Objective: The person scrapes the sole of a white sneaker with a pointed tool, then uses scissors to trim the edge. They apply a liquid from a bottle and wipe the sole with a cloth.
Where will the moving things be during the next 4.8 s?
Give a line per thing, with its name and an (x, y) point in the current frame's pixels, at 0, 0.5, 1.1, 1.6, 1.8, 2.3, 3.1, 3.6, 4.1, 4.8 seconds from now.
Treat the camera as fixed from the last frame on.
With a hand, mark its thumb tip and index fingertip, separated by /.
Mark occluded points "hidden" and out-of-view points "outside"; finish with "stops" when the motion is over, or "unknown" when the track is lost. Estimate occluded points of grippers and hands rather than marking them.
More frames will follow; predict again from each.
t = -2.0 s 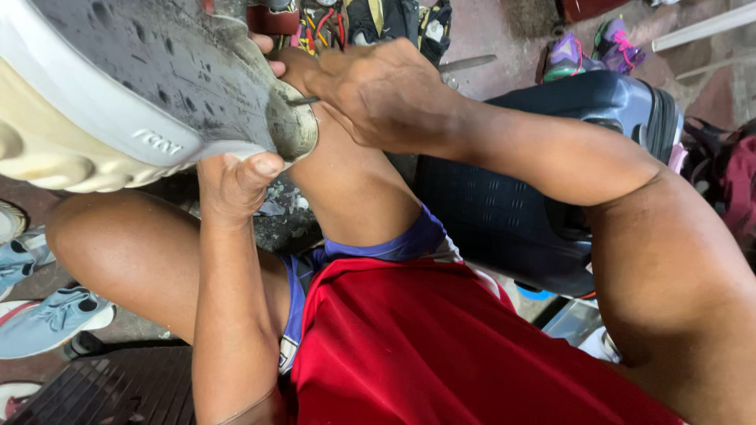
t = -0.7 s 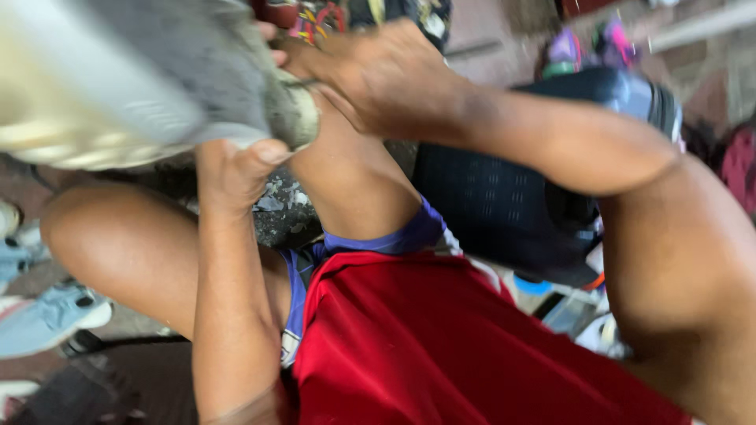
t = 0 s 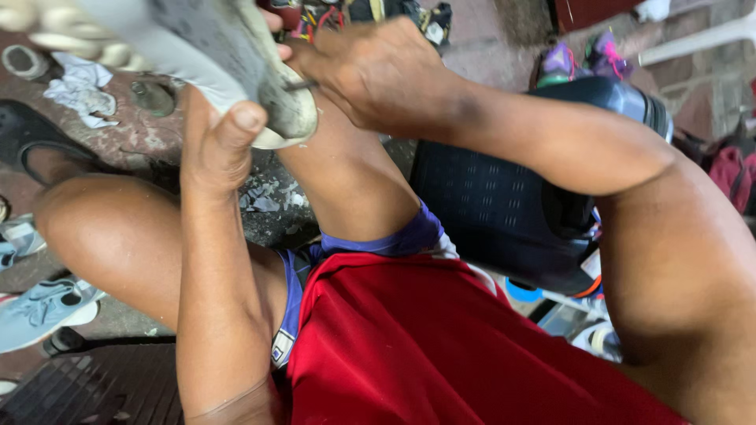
white and cream sneaker sole: (195, 45) (188, 47) (191, 139) (294, 220) (310, 220) (314, 222) (325, 221) (326, 218) (335, 216) (315, 220)
metal scissors: (387, 66) (391, 77) (397, 67) (402, 76) (413, 100) (407, 81) (413, 98) (409, 94) (413, 82) (409, 89)
left hand: (250, 118)/(248, 16) (252, 120)/(246, 13) (333, 173)/(223, 2) (345, 163)/(257, 54) (357, 167)/(276, 60) (327, 131)/(266, 69) (360, 171)/(273, 79) (364, 173)/(267, 82) (369, 169)/(275, 77) (330, 131)/(279, 65)
right hand: (313, 84)/(290, 56) (317, 84)/(281, 39) (328, 89)/(306, 50) (340, 96)/(330, 67) (352, 105)/(348, 91) (347, 98)/(338, 79) (360, 101)/(346, 78) (357, 104)/(342, 82) (357, 102)/(338, 77) (355, 107)/(340, 84)

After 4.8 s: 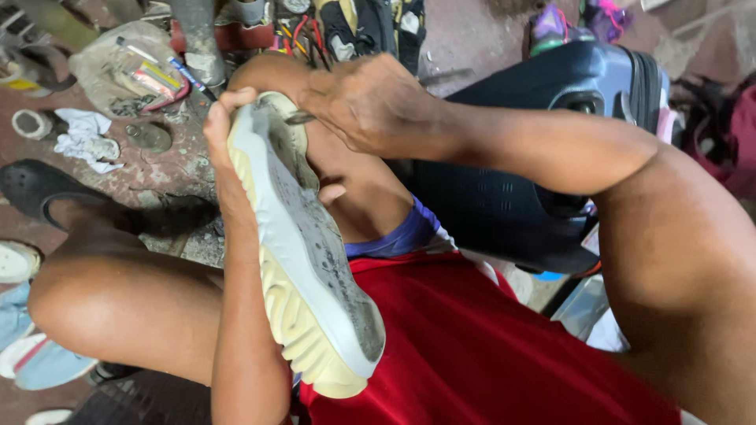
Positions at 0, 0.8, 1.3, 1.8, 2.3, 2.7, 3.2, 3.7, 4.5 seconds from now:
white and cream sneaker sole: (302, 242) (326, 234) (328, 235) (333, 230) (328, 231) (328, 230) (333, 228) (331, 231) (336, 226)
metal scissors: (380, 96) (380, 89) (384, 105) (386, 108) (375, 94) (378, 104) (378, 92) (390, 114) (380, 110)
left hand: (303, 153)/(244, 91) (354, 182)/(237, 135) (351, 187)/(243, 149) (356, 184)/(243, 147) (353, 179)/(237, 141) (354, 180)/(227, 141) (357, 180)/(242, 138) (358, 185)/(255, 142) (358, 178)/(257, 162)

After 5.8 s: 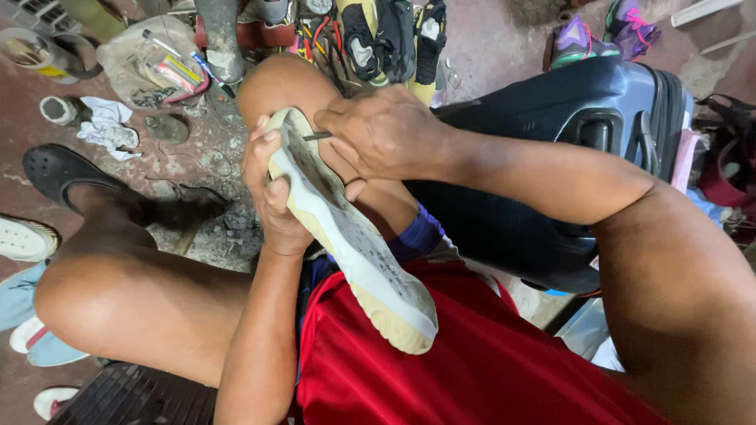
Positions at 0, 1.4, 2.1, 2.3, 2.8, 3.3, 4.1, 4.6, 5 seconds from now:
white and cream sneaker sole: (346, 233) (333, 235) (322, 241) (324, 242) (324, 242) (328, 236) (138, 313) (207, 260) (204, 220)
metal scissors: (390, 123) (381, 108) (375, 96) (385, 104) (390, 109) (370, 110) (307, 104) (278, 135) (295, 135)
left hand: (360, 184)/(280, 180) (357, 192)/(256, 170) (353, 191)/(238, 162) (354, 198)/(245, 163) (353, 193)/(249, 152) (349, 193)/(255, 177) (249, 231)/(185, 156) (272, 215)/(221, 152) (279, 201)/(242, 155)
right hand: (326, 138)/(315, 116) (337, 132)/(315, 116) (320, 125)/(312, 110) (322, 122)/(314, 109) (335, 126)/(316, 105) (323, 134)/(307, 111) (248, 62)/(234, 81) (242, 74)/(218, 111) (270, 86)/(245, 114)

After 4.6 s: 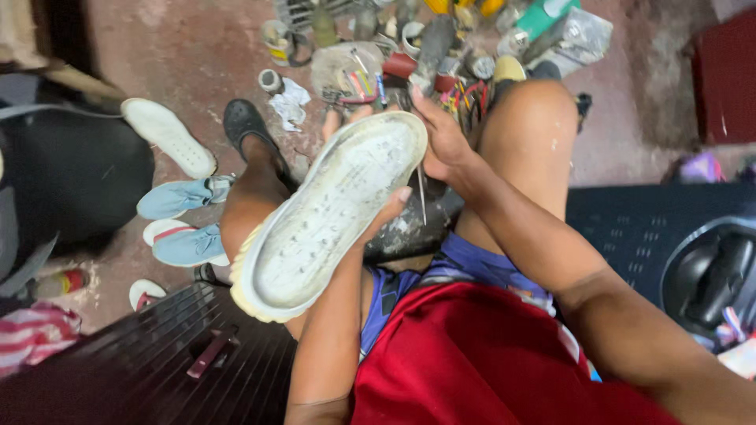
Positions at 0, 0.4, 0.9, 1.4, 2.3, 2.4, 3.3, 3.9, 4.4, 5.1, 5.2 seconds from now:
white and cream sneaker sole: (331, 213) (340, 183) (369, 71) (377, 31) (291, 121) (284, 114) (351, 262) (376, 266) (374, 285) (377, 296) (379, 296)
metal scissors: (419, 148) (440, 150) (484, 135) (486, 117) (470, 141) (465, 138) (418, 167) (391, 179) (353, 190) (363, 211) (362, 212)
left hand: (416, 195)/(406, 133) (407, 193)/(395, 148) (427, 167)/(437, 120) (198, 243)/(175, 231) (314, 137)/(305, 125) (322, 149)/(312, 137) (127, 289)/(122, 282) (358, 281)/(308, 228) (347, 231)/(320, 210) (354, 198)/(349, 182) (355, 202)/(351, 186)
right hand: (420, 93)/(386, 112) (446, 107)/(409, 120) (491, 91)/(479, 95) (487, 69)/(468, 57) (459, 112)/(438, 91) (456, 114)/(435, 93) (389, 177)/(376, 173) (374, 128)/(342, 161) (346, 172)/(323, 196) (335, 184)/(309, 196) (336, 184)/(310, 195)

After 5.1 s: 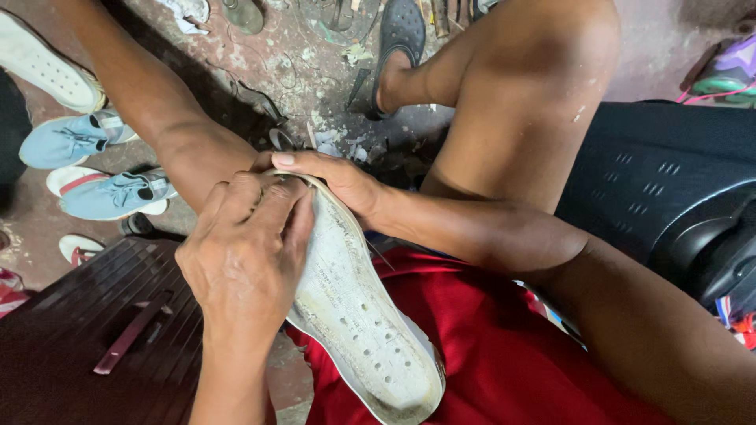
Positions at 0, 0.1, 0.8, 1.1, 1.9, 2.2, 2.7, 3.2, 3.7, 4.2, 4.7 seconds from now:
white and cream sneaker sole: (348, 301) (350, 302) (357, 305) (356, 305) (356, 298) (354, 302) (356, 300) (356, 302) (357, 300) (352, 295) (337, 289)
metal scissors: (325, 189) (324, 190) (319, 193) (320, 194) (325, 185) (325, 189) (323, 185) (319, 190) (324, 186) (322, 180) (312, 172)
left hand: (303, 198)/(291, 179) (304, 203)/(295, 186) (299, 209)/(293, 214) (297, 209)/(288, 209) (292, 210)/(293, 201) (294, 202)/(287, 211) (308, 201)/(287, 189) (299, 197)/(281, 185) (304, 201)/(293, 189) (289, 221)/(282, 211) (162, 224)/(188, 248)
right hand: (281, 159)/(250, 172) (281, 159)/(250, 171) (274, 167)/(251, 191) (275, 168)/(251, 194) (284, 161)/(261, 185) (279, 160)/(260, 184) (298, 157)/(274, 175) (274, 167)/(252, 190) (280, 167)/(257, 192) (284, 159)/(263, 184) (289, 149)/(260, 187)

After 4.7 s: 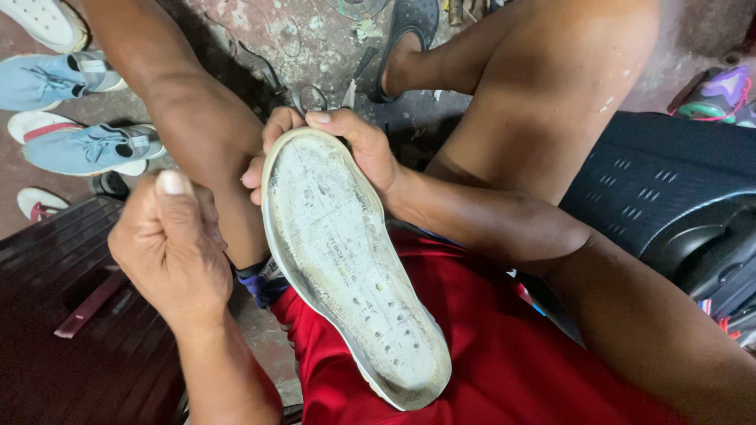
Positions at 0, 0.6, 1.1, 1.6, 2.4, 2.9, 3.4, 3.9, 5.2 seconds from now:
white and cream sneaker sole: (348, 267) (346, 284) (339, 336) (405, 258) (396, 220) (398, 221) (407, 219) (409, 216) (410, 209)
metal scissors: (337, 142) (362, 112) (479, 121) (743, 91) (500, 125) (502, 121) (507, 117) (510, 123) (510, 128)
left hand: (170, 174)/(191, 206) (249, 264)/(287, 199) (214, 318)/(303, 204) (321, 205)/(398, 153) (329, 163)/(348, 95) (339, 160)/(357, 89) (346, 159)/(361, 84) (351, 157)/(362, 78) (351, 157)/(360, 73)
right hand: (316, 114)/(278, 150) (339, 89)/(298, 119) outside/(487, 69) (622, 116)/(629, 104) (407, 145)/(405, 120) (411, 127)/(417, 102) (411, 127)/(421, 102) (413, 129)/(423, 107) (415, 132)/(420, 115)

